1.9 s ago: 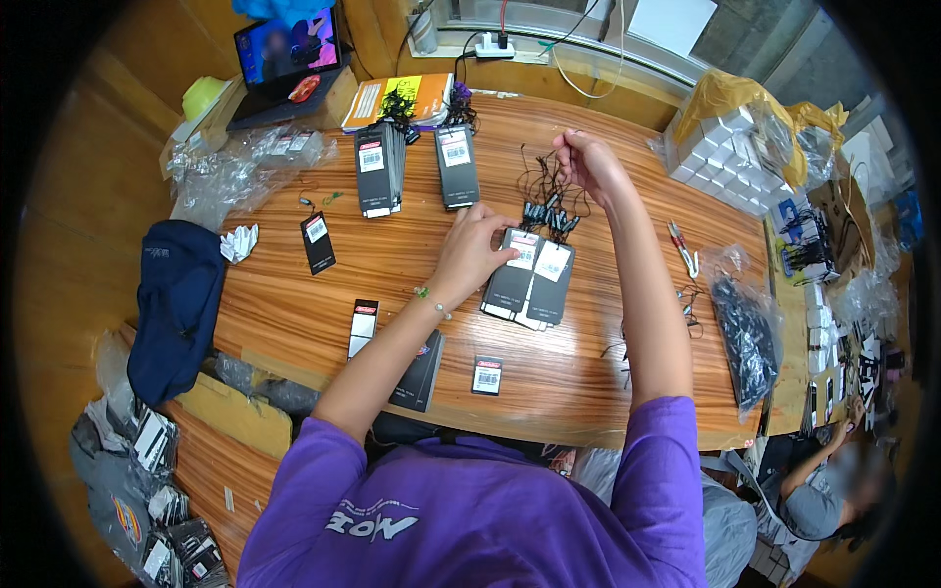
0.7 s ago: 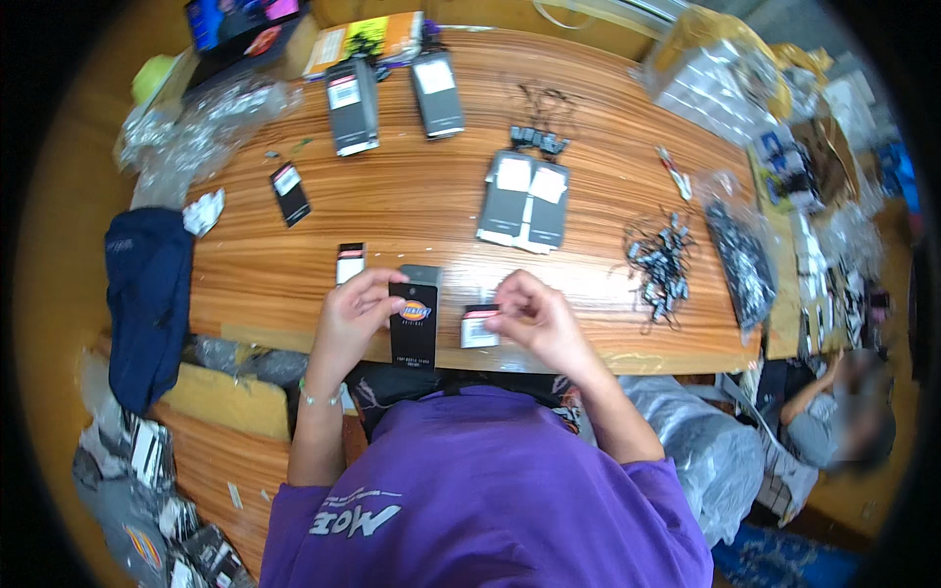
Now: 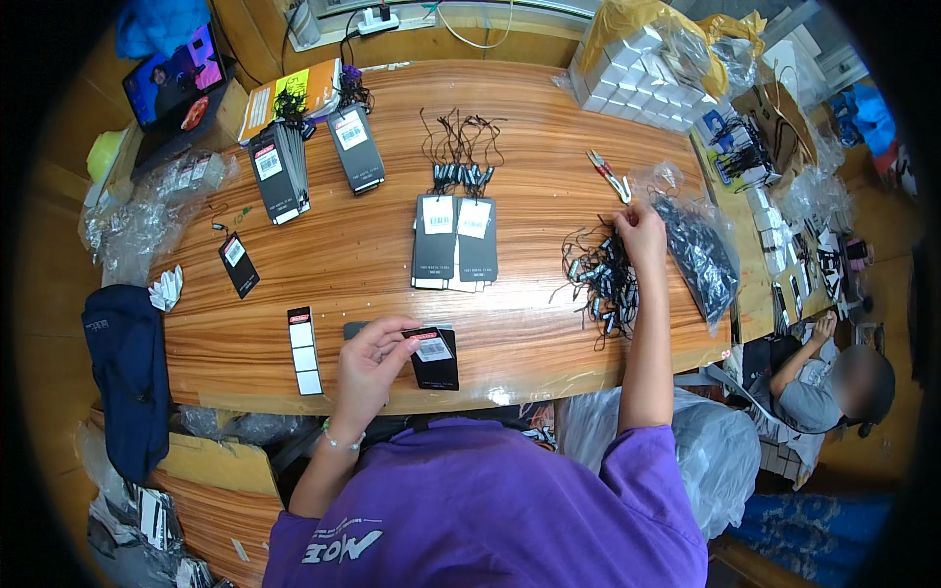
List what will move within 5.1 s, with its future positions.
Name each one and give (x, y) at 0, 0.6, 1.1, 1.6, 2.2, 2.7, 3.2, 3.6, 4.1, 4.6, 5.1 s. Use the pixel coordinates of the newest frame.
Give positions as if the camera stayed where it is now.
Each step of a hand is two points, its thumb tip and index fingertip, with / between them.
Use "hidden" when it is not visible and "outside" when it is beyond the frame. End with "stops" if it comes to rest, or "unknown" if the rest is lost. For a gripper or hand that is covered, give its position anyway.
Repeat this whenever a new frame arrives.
black logo hang tag: (435, 363) (477, 358) (513, 355) (487, 348) (459, 291) (462, 291) (470, 300) (471, 290) (476, 311) (496, 324) (473, 336)
small barcode tag: (429, 345) (477, 347) (527, 346) (495, 335) (457, 292) hidden hidden hidden hidden hidden hidden
black string with plastic seal: (626, 218) (643, 248) (535, 306) (533, 287) hidden hidden hidden hidden hidden hidden (499, 344)
left hand: (414, 344)/(416, 324) (463, 340)/(473, 330) (521, 337)/(529, 327) (481, 326)/(493, 311) (442, 295)/(439, 276) (450, 298)/(448, 289) (462, 312)/(463, 295) (458, 308)/(458, 289) (469, 316)/(471, 298) (465, 337)/(473, 329) (471, 342)/(481, 319)
right hand: (619, 219)/(627, 219) (659, 240)/(654, 236) (561, 280)/(556, 276) (636, 243)/(625, 247) (479, 307)/(489, 307) (476, 301)/(485, 301) (482, 294)/(483, 299) (479, 290)/(492, 285) (482, 305)/(492, 298) (497, 308)/(497, 316) (594, 269)/(586, 249)

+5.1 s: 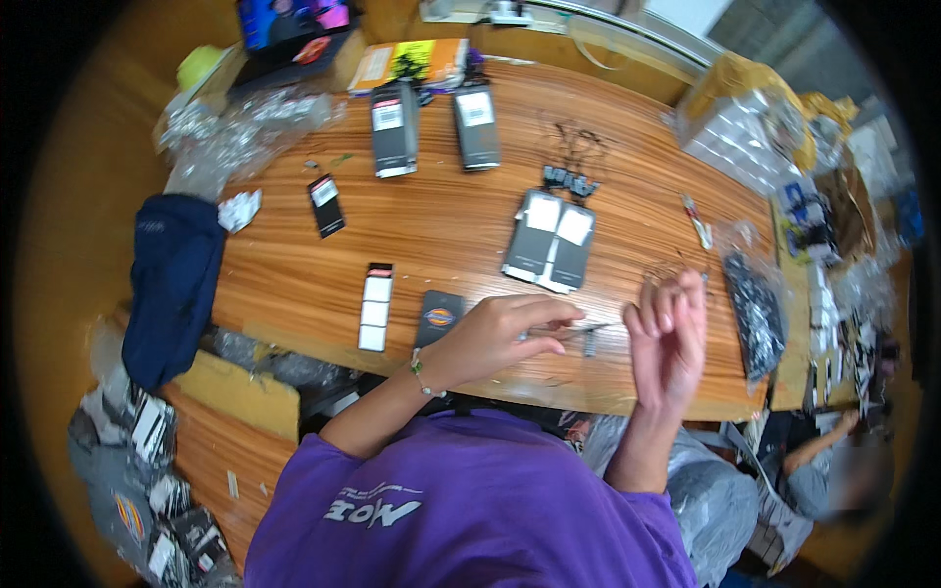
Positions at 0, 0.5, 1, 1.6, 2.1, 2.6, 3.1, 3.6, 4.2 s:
black logo hang tag: (556, 332) (611, 336) (611, 343) hidden hidden (592, 343) (596, 327) (602, 319) (573, 328)
small barcode tag: hidden hidden hidden hidden hidden hidden hidden (608, 320) (581, 320)
black string with plastic seal: (590, 344) hidden hidden (623, 347) (623, 340) (622, 334) (622, 327) (610, 332) (617, 304)
long tag with white panels: (375, 307) (376, 307) (444, 305) (574, 333) (589, 323) (593, 320) (597, 317) (592, 325) hidden
left hand: (555, 337)/(571, 318) (376, 297)/(374, 255) (440, 281)/(436, 262) (578, 324)/(582, 308) (583, 332)/(593, 315) (584, 333)/(594, 321) (570, 320)/(579, 311) (586, 334)/(591, 313) (580, 321)/(583, 303)
right hand: (689, 297)/(686, 278) (663, 317)/(660, 308) (625, 326)/(628, 330) (602, 319)/(608, 324) (603, 318)/(606, 322) (610, 323)/(608, 323) (691, 309)/(698, 288) (705, 296)/(699, 286) (710, 297)/(715, 284)

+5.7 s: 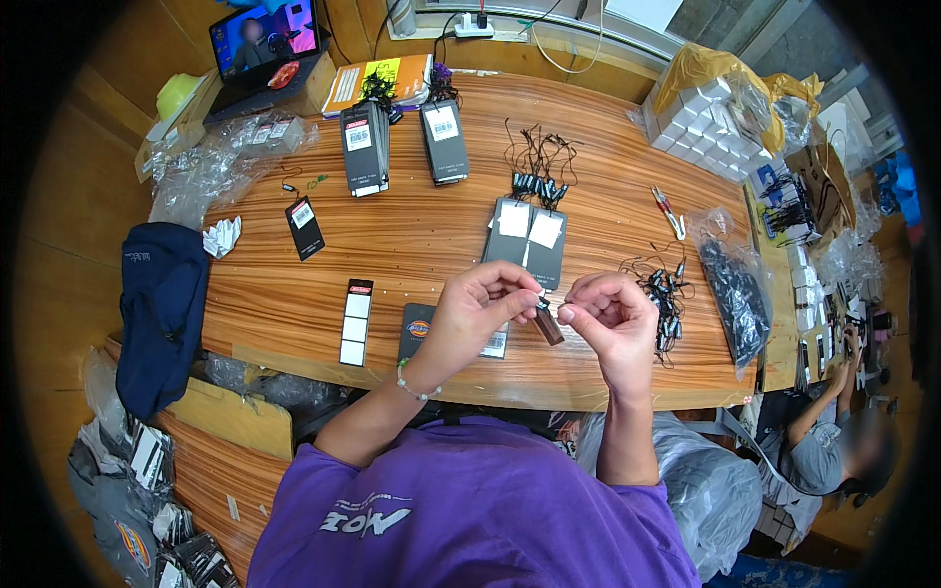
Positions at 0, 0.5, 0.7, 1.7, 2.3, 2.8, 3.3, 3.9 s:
black logo hang tag: (548, 325) (536, 329) (551, 326) (521, 356) (557, 359) (553, 331) (538, 258) (541, 253)
small barcode tag: hidden hidden hidden (526, 351) (547, 339) (558, 310) (546, 235) (545, 231)
black string with plastic seal: (541, 301) (539, 300) (540, 297) (547, 330) (559, 262) (619, 265) (584, 184) (554, 198)
left hand: (531, 295)/(535, 288) (527, 291)/(529, 283) (527, 291)/(529, 283) (540, 321)/(542, 315) (543, 274)/(526, 224) (551, 314)/(552, 268) (545, 235)/(549, 206) (540, 235)/(539, 195)
right hand: (565, 313)/(581, 299) (554, 310)/(557, 302) (558, 310)/(559, 301) (548, 339)/(564, 326) (565, 276)/(554, 291) (602, 266)/(585, 260) (637, 131)/(618, 132) (560, 119)/(551, 129)

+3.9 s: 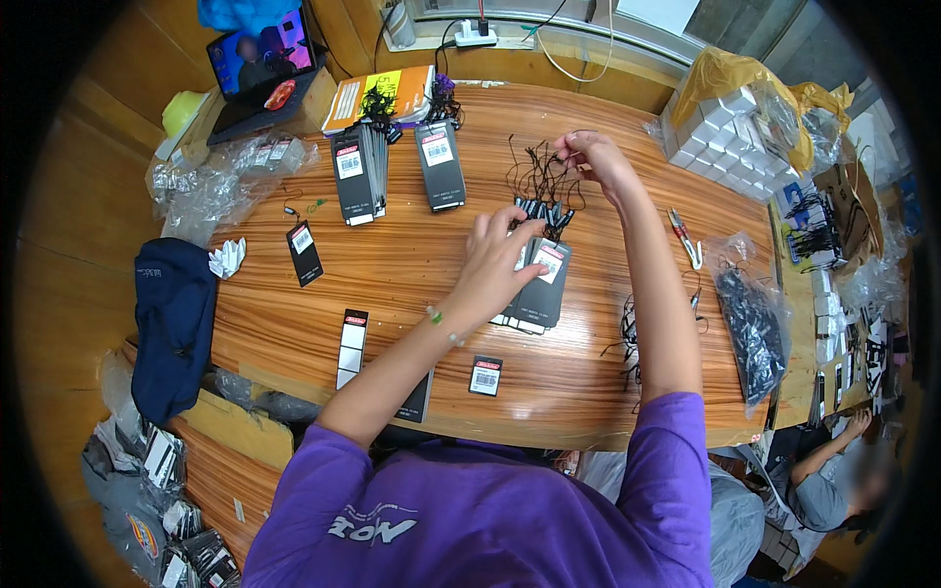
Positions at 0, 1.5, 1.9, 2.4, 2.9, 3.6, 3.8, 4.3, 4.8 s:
black logo hang tag: (416, 394) (396, 380) (464, 399) (493, 400) (572, 419) (511, 359) stops
small barcode tag: (485, 375) (482, 390) (468, 393) (496, 389) (564, 419) (508, 360) stops
black string with plastic seal: hidden hidden hidden (658, 382) (588, 376) (567, 363) (546, 401) hidden hidden
left hand: (540, 267)/(540, 225) (398, 359)/(398, 336) (456, 384)/(460, 366) (478, 381)/(487, 371) (560, 406)/(573, 399) (498, 355)/(512, 344) (501, 351)/(511, 332) (505, 352)/(506, 339) (508, 353)/(510, 343)
right hand: (569, 136)/(559, 147) (496, 387)/(497, 374) (481, 393)/(487, 366) (657, 385)/(666, 389) (587, 381)/(599, 367) (612, 363)/(606, 363) (542, 370)/(543, 374) (531, 367)/(534, 363) (532, 360)/(537, 354)

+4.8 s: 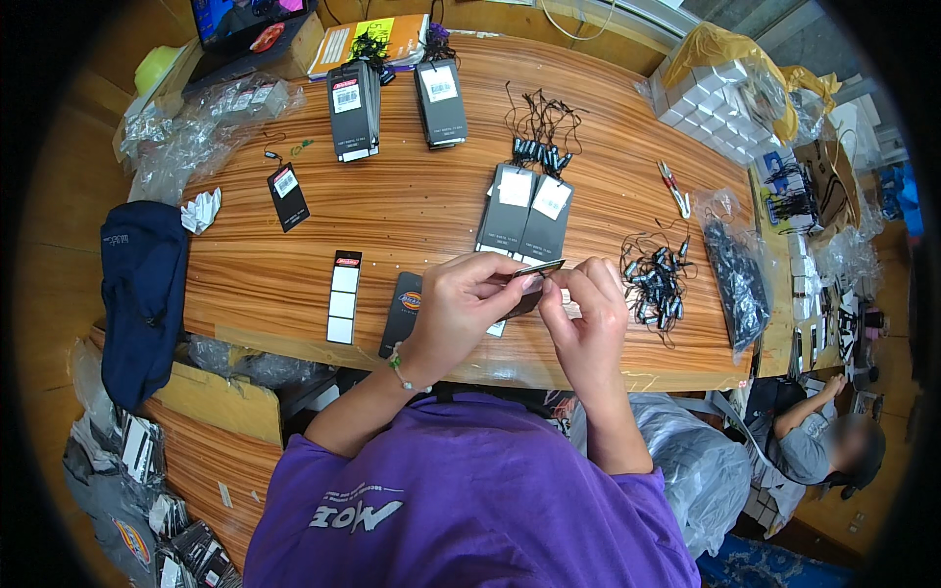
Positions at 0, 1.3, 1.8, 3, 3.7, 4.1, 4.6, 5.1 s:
black logo hang tag: (531, 287) (521, 267) (537, 314) (534, 301) hidden hidden hidden (536, 335)
black string with plastic seal: hidden hidden (550, 333) (547, 327) (541, 310) (549, 333) (549, 338) (556, 319)
long tag with white panels: (343, 297) (343, 297) (343, 297) (466, 294) (518, 309) (515, 323) (514, 307) (488, 258)
left hand: (526, 281)/(527, 271) (522, 304)/(541, 289) (527, 325)/(541, 304) (469, 286)/(462, 268) (529, 296)/(531, 277) (529, 302)/(533, 282) (528, 312)/(534, 295) (537, 307)/(551, 300)
right hand: (550, 288)/(556, 282) (558, 280)/(559, 283) (671, 263)/(660, 254) (566, 306)/(578, 281) (553, 302)/(566, 268) (554, 305)/(569, 271) (556, 313)/(565, 275) (572, 293)/(565, 279)

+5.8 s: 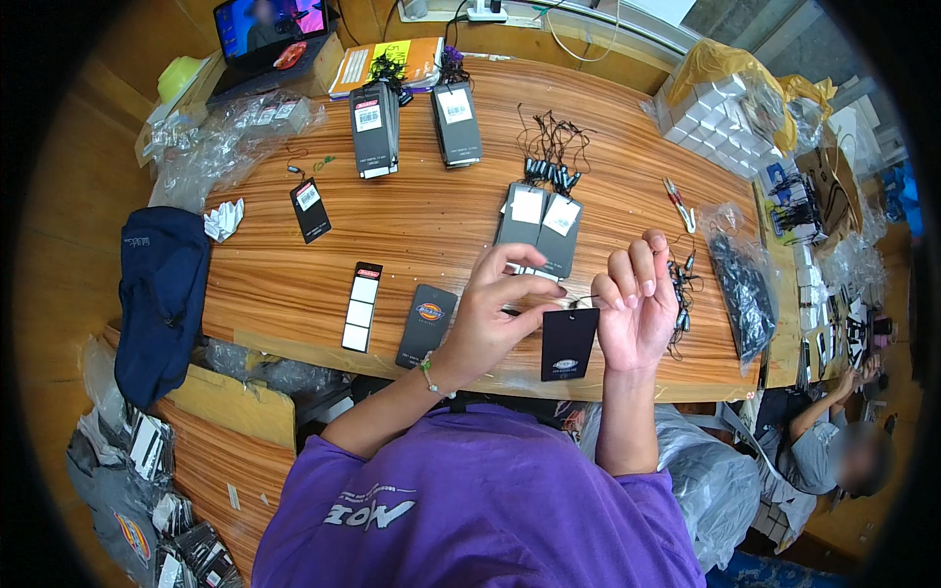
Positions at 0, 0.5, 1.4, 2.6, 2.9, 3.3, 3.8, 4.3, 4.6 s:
black logo hang tag: (568, 344) (566, 336) (516, 286) (528, 298) (519, 332) (520, 323) (535, 330) (521, 314) (520, 319)
black string with plastic seal: (573, 301) (554, 295) (514, 281) (534, 287) (529, 297) (533, 306) (539, 312) (540, 295) (541, 292)
left hand: (549, 306)/(550, 290) (557, 326)/(561, 289) (516, 293)/(518, 282) (522, 288)/(527, 267) (518, 291)/(526, 278) (522, 302)/(527, 289) (528, 306)/(533, 293) (526, 293)/(527, 277) (528, 295)/(530, 280)
right hand: (669, 248)/(663, 245) (664, 246)/(657, 241) (581, 290)/(583, 272) (548, 303)/(560, 280) (543, 314)/(553, 292) (539, 314)/(555, 293) (540, 319)/(550, 312) (550, 300)/(553, 303) (548, 299)/(550, 304)

